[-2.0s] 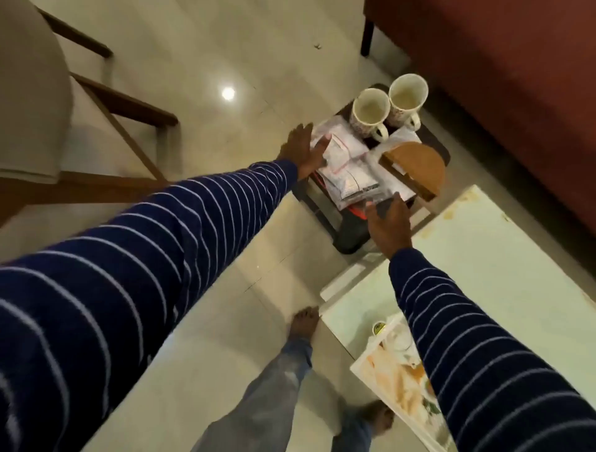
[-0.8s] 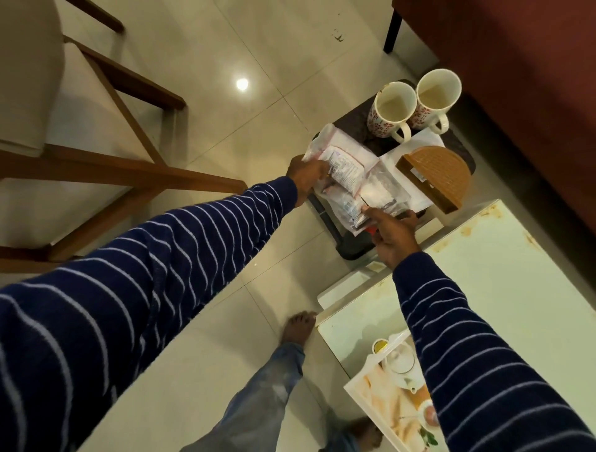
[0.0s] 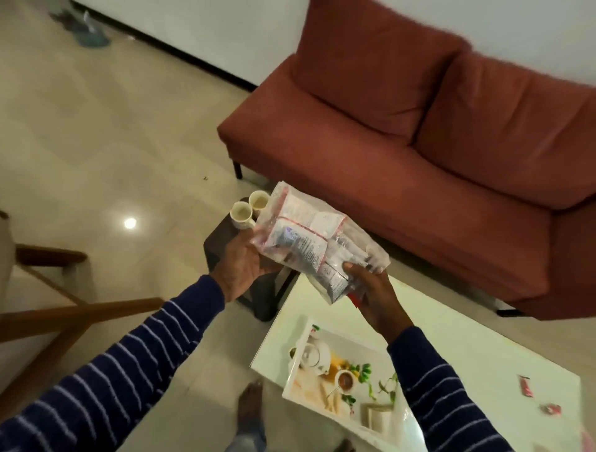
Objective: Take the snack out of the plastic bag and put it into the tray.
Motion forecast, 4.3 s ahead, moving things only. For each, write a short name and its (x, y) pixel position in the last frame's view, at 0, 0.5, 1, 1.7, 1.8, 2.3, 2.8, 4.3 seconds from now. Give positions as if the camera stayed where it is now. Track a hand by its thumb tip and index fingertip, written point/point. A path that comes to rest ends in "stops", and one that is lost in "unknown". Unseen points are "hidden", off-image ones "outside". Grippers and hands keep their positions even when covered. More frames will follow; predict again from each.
clear plastic zip bag with red seal: (317, 240) (489, 252) outside outside outside outside outside outside
left hand: (263, 227)/(279, 221) (430, 142)/(440, 190) outside outside outside unknown
right hand: (343, 263)/(347, 239) (557, 301)/(587, 262) outside unknown

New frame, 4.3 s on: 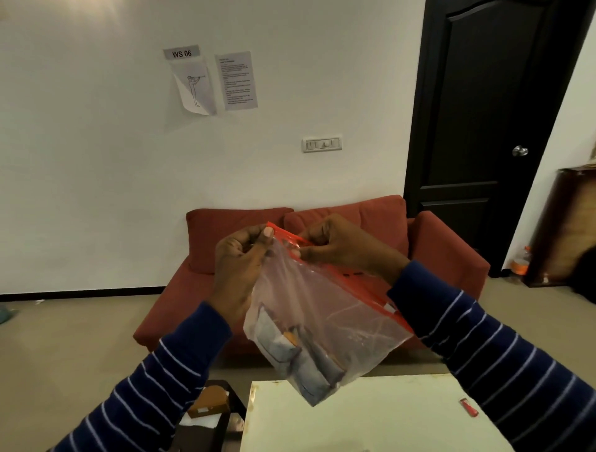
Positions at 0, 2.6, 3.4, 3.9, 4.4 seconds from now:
clear plastic zip bag with red seal: (317, 319) (299, 405) (312, 423) (305, 445) (316, 426)
red and orange aloo bhujia packet: hidden hidden (288, 376) (319, 403) (382, 413)
salted peanuts packet: (319, 354) hidden hidden hidden (308, 437)
left hand: (271, 232)/(275, 231) (278, 348)/(283, 331) (294, 377)/(302, 371) (310, 383)/(301, 378) (289, 440)/(292, 417)
right hand: (294, 253)/(297, 260) (281, 367)/(277, 361) (276, 351)/(269, 336) (290, 366)/(304, 360) (369, 370)/(369, 388)

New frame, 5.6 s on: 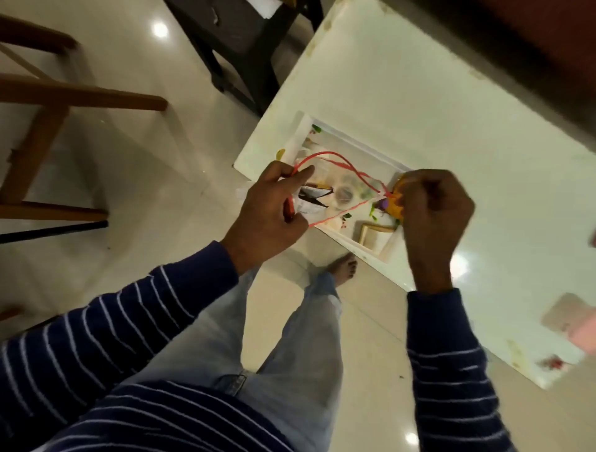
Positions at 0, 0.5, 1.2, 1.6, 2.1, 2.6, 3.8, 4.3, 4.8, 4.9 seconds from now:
clear plastic zip bag with red seal: (331, 189) (342, 202) (345, 193) (345, 200) (356, 201) (328, 194) (351, 205) (301, 206) (305, 187) (307, 184)
red and orange aloo bhujia packet: (395, 202) (415, 195) stops
red and orange aloo bhujia packet: hidden hidden (331, 224) (356, 276) (348, 258) (423, 244) (391, 231) stops
salted peanuts packet: (315, 193) (327, 196) (342, 200) (350, 212) (346, 205) (324, 195) hidden hidden (304, 209) (304, 211)
left hand: (301, 215)/(307, 168) (316, 236)/(328, 188) (320, 217)/(325, 165) (306, 217)/(318, 166) (336, 235)/(332, 184) (280, 205)/(294, 153) (314, 239)/(336, 185) (311, 266)/(328, 214) (296, 237)/(296, 170) (291, 229)/(293, 164)

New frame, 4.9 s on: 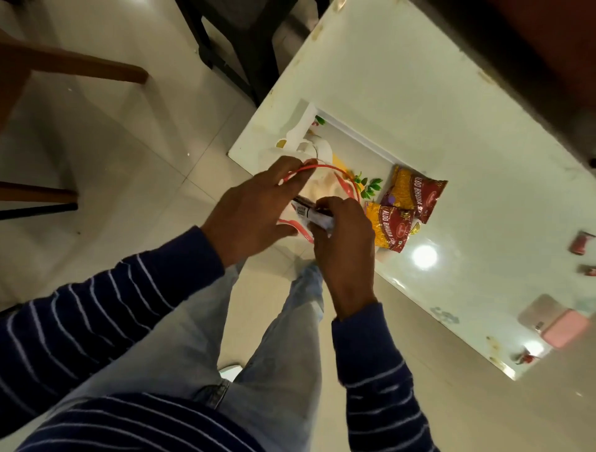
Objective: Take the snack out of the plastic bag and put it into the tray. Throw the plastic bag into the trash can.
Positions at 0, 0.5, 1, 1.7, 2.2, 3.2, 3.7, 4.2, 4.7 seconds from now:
clear plastic zip bag with red seal: (321, 186) (318, 190) (285, 156) (303, 173) (329, 175) hidden hidden hidden hidden
salted peanuts packet: (314, 213) (439, 219) (375, 206) (372, 198) stops
left hand: (301, 233)/(307, 164) (270, 206)/(276, 186) (228, 182)/(223, 184) (263, 206)/(248, 187) (281, 213)/(294, 192) unknown
right hand: (314, 215)/(317, 205) (452, 227)/(456, 217) (388, 222)/(380, 208) (395, 208)/(386, 197) (343, 239)/(447, 154) unknown

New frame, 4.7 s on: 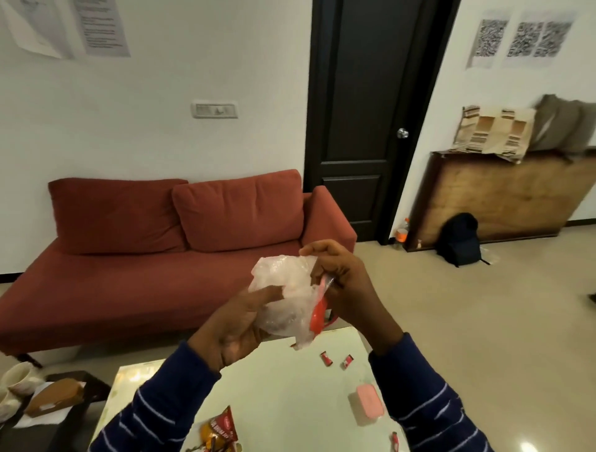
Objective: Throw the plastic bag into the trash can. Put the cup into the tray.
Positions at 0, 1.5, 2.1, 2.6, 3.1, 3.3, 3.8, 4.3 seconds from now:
clear plastic zip bag with red seal: (292, 296) (414, 311) (416, 358) (390, 372) (382, 377) stops
left hand: (292, 287)/(291, 275) (423, 291)/(419, 287) (443, 351)/(437, 344) (421, 369)/(417, 370) (412, 370)/(407, 368) (381, 376)/(374, 371) (290, 400)/(264, 373) (249, 390)/(200, 371)
right hand: (315, 282)/(309, 281) (441, 290)/(439, 275) (434, 337)/(429, 328) (417, 357)/(405, 352) (412, 348)/(408, 348) (398, 353)/(394, 354) (353, 368)/(350, 356) (306, 359)/(307, 320)

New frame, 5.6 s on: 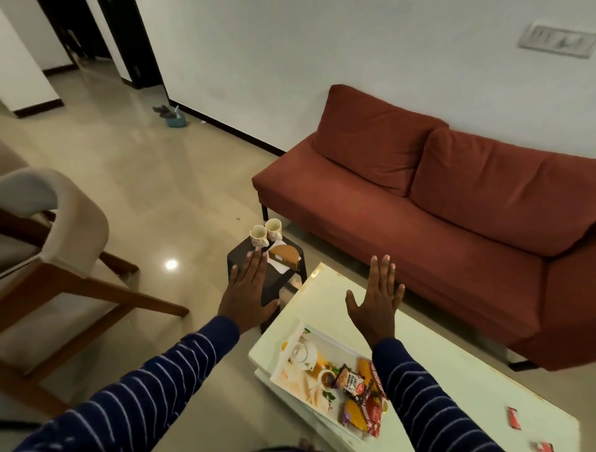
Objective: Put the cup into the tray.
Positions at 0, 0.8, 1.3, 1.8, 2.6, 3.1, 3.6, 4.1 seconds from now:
white patterned mug: (259, 236) (259, 236) (259, 236) (259, 235) (295, 324) (309, 337) (310, 336) (309, 323)
left hand: (279, 298)/(262, 253) (240, 236)/(235, 211) (249, 237)/(250, 220) (258, 239)/(259, 226) (286, 328)/(305, 315) (300, 343)/(318, 331) (298, 341)/(320, 328) (284, 298)/(295, 284)
right hand: (347, 290)/(374, 258) (274, 231)/(285, 213) (264, 235)/(266, 238) (263, 238)/(263, 243) (291, 334)/(289, 341) (304, 348)/(301, 355) (304, 344)/(302, 349) (317, 322)/(323, 322)

